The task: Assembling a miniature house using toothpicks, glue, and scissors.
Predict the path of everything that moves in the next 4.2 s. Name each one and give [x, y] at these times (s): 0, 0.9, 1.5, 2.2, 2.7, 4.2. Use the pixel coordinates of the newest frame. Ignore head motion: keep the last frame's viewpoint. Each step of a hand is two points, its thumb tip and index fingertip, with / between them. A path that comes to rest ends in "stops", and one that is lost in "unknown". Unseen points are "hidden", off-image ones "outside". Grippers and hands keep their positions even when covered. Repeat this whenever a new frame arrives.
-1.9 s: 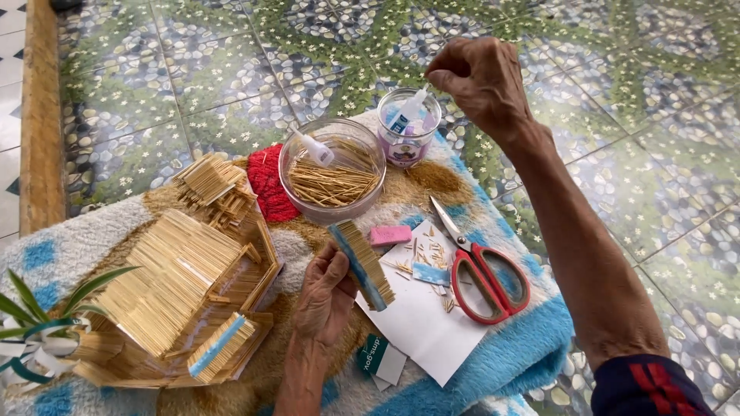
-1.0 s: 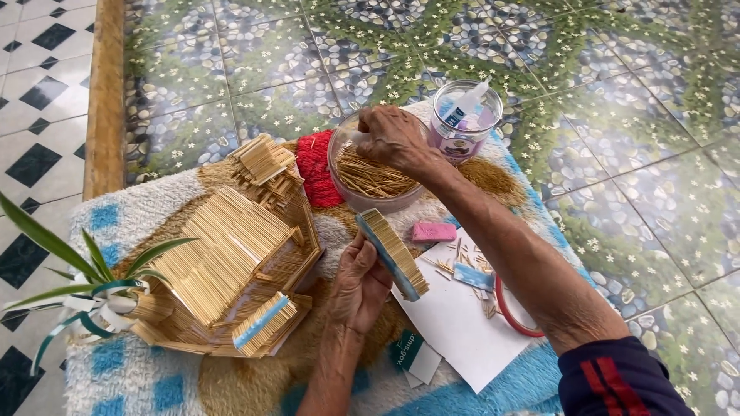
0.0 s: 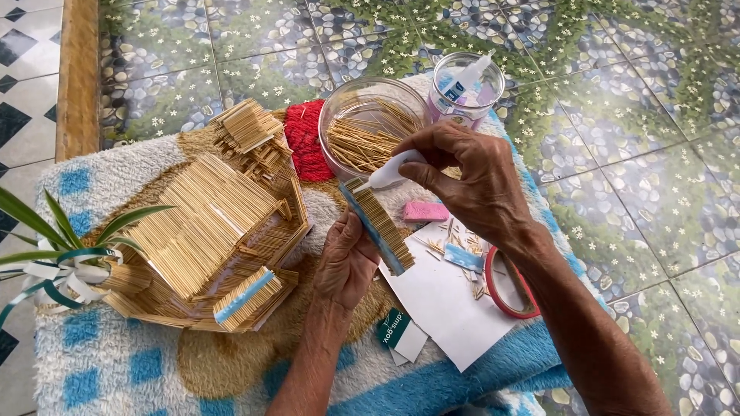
long toothpick panel with blue strip: [377, 226] [381, 225] [382, 225] [382, 226] [377, 224] [365, 214]
small white glue bottle with long nozzle: [393, 170] [400, 177] [429, 160] [366, 94] [371, 89] hidden
right hand: [400, 166]/[397, 149] [410, 171]/[411, 162] [441, 161]/[444, 146] [377, 94]/[382, 88] [377, 100]/[375, 86] [459, 235]/[456, 229]

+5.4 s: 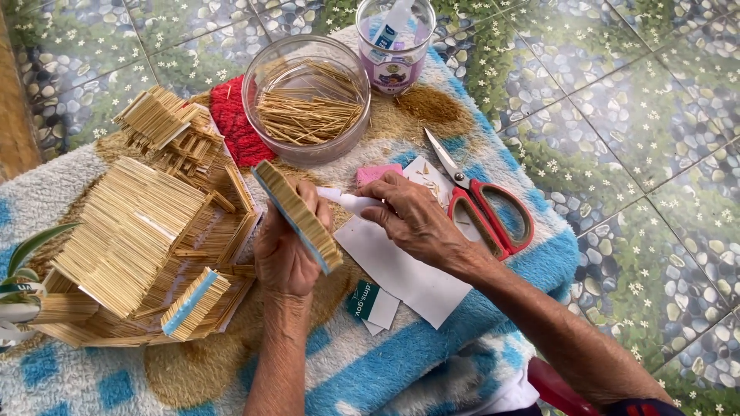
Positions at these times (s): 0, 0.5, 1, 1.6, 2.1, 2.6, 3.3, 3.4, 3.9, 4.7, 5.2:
long toothpick panel with blue strip: [297, 216] [299, 216] [329, 210] [325, 204] [319, 198] [318, 198] [327, 198] [327, 198] [328, 197] [327, 201] [328, 192]
small white glue bottle with long nozzle: [353, 203] [369, 231] [385, 219] [373, 230] [365, 237] [370, 227] [264, 50] [264, 48] [283, 72] stops
large glue bottle with teal label: [392, 24] [392, 24] [392, 24] [392, 24] [392, 24] [392, 24] [392, 24] [392, 24] [392, 24] outside [322, 97]
left hand: [270, 197]/[291, 186] [277, 202]/[300, 192] [305, 198]/[318, 174] [304, 193]/[307, 174] [296, 189]/[302, 172] [297, 185]/[298, 173] [303, 189]/[308, 168] [304, 190]/[308, 170] [305, 189]/[309, 171] [305, 196]/[312, 172] [306, 191]/[304, 175]
right hand: [361, 207]/[356, 203] [377, 244]/[376, 230] [375, 245]/[381, 215] [373, 229]/[368, 216] [361, 234]/[357, 225] [367, 242]/[362, 218] [276, 55]/[283, 57] [281, 55]/[285, 59] outside outside [301, 132]/[302, 87]

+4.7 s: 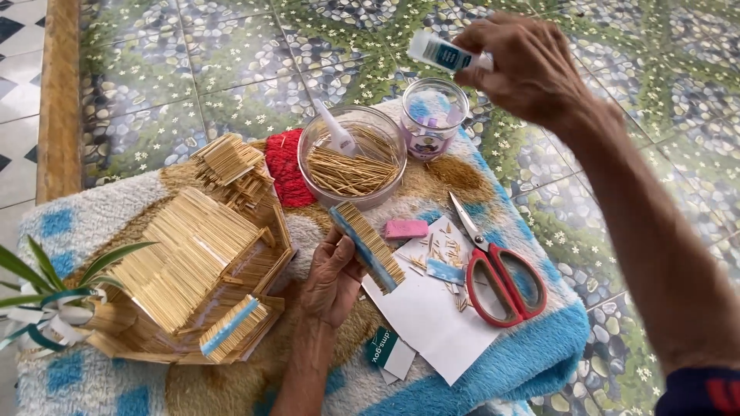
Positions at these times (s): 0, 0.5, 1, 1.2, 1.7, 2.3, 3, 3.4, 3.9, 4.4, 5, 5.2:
long toothpick panel with blue strip: [367, 247] [372, 240] [371, 238] [370, 239] [374, 240] [376, 247] [370, 251] [368, 250] [364, 258] [357, 262] stops
large glue bottle with teal label: [445, 53] [381, 163] [377, 170] [384, 168] [385, 171] [387, 171] [387, 173] [385, 174] [379, 177] [374, 171] stops
left hand: [349, 241]/[355, 220] [354, 237]/[353, 224] [354, 235]/[353, 221] [353, 237]/[352, 221] [358, 239]/[357, 218] [362, 236]/[359, 225] [355, 239]/[359, 219] [353, 239]/[359, 217] [346, 243]/[357, 221] [337, 247]/[350, 222] stops
right hand: [463, 76]/[464, 63] [368, 191]/[369, 155] [364, 193]/[364, 159] [369, 192]/[370, 156] [374, 193]/[375, 160] [379, 187]/[377, 164] [378, 186]/[378, 162] [373, 189]/[374, 169] [365, 191]/[368, 168] [351, 188]/[361, 159] [345, 189]/[357, 157] [342, 190]/[354, 155]

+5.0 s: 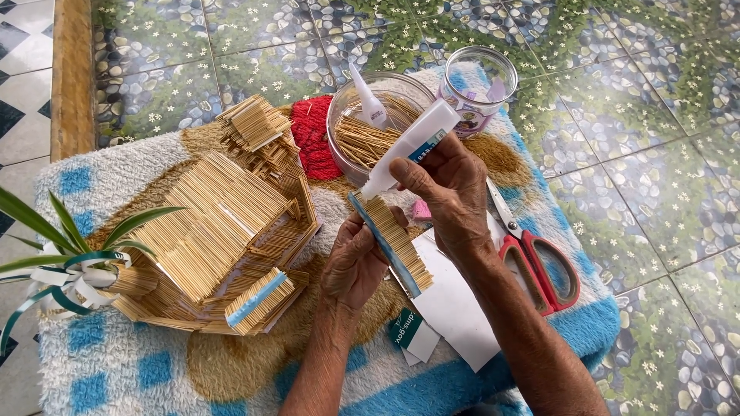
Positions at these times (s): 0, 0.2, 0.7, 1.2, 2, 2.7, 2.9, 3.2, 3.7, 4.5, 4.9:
large glue bottle with teal label: [413, 144] [409, 144] [403, 141] [394, 141] [388, 140] stops
left hand: [368, 227]/[384, 200] [366, 227]/[382, 204] [361, 228]/[379, 205] [358, 230]/[375, 208] [357, 228]/[373, 208] [355, 228]/[371, 208] stops
right hand: [391, 163]/[404, 129] [388, 165]/[401, 126] [379, 165]/[395, 119] [370, 166]/[387, 117] [363, 167]/[381, 116] [362, 169]/[380, 114] [360, 172]/[381, 116] [360, 168]/[381, 116] [363, 169]/[379, 121] [359, 166]/[375, 120] [364, 166]/[382, 120]

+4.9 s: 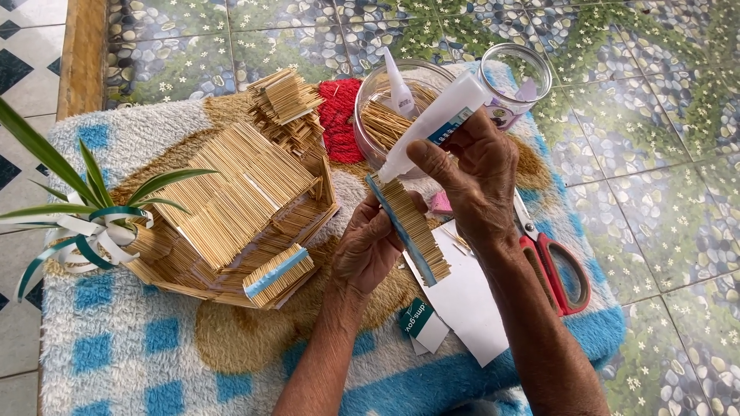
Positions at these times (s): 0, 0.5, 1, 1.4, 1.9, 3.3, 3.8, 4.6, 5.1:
long toothpick panel with blue strip: [408, 229] [409, 229] [407, 225] [408, 223] [405, 218] [412, 218] [417, 221] [424, 224] [436, 233]
large glue bottle with teal label: [434, 125] [440, 125] [444, 131] [452, 138] [462, 158] [480, 177] [476, 166] [474, 153] [481, 144]
left hand: [386, 213]/[399, 189] [385, 212]/[400, 189] [386, 210]/[401, 187] [388, 210]/[400, 181] [385, 203]/[391, 183] [392, 205]/[402, 189] [402, 205]/[405, 186] [412, 209]/[418, 182] [429, 219]/[435, 192]
right hand: [411, 147]/[431, 102] [416, 148]/[436, 104] [417, 153]/[437, 108] [427, 162]/[445, 118] [438, 183]/[454, 138] [462, 197]/[469, 160] [457, 184]/[465, 147] [457, 172]/[464, 137] [464, 162]/[472, 129]

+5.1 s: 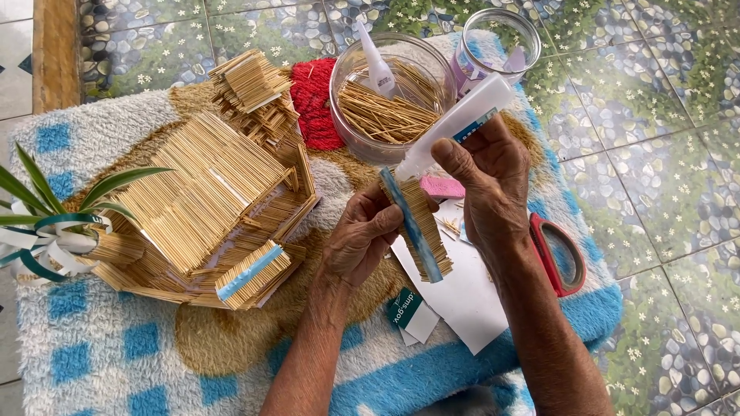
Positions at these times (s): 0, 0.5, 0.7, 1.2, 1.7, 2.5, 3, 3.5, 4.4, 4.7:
long toothpick panel with blue strip: [415, 223] [416, 226] [419, 226] [419, 221] [414, 220] [411, 203] [411, 205] [415, 212] [420, 217] [420, 217]
large glue bottle with teal label: [457, 124] [460, 119] [465, 118] [590, 57] [513, 40] [513, 54] stops
left hand: [407, 209]/[413, 178] [414, 208]/[418, 181] [417, 209]/[421, 182] [405, 208]/[420, 183] [397, 208]/[404, 180] [392, 195]/[391, 166] [395, 198]/[396, 166] [402, 197]/[405, 171] [410, 200]/[414, 182] [414, 198]/[416, 183]
right hand: [440, 145]/[448, 107] [444, 140]/[454, 103] [450, 137]/[462, 104] [601, 63]/[578, 65] [549, 43]/[565, 29] [414, 185]/[414, 177] [407, 181]/[412, 177] [432, 161]/[432, 159] [433, 157]/[438, 161] [423, 166]/[428, 167]

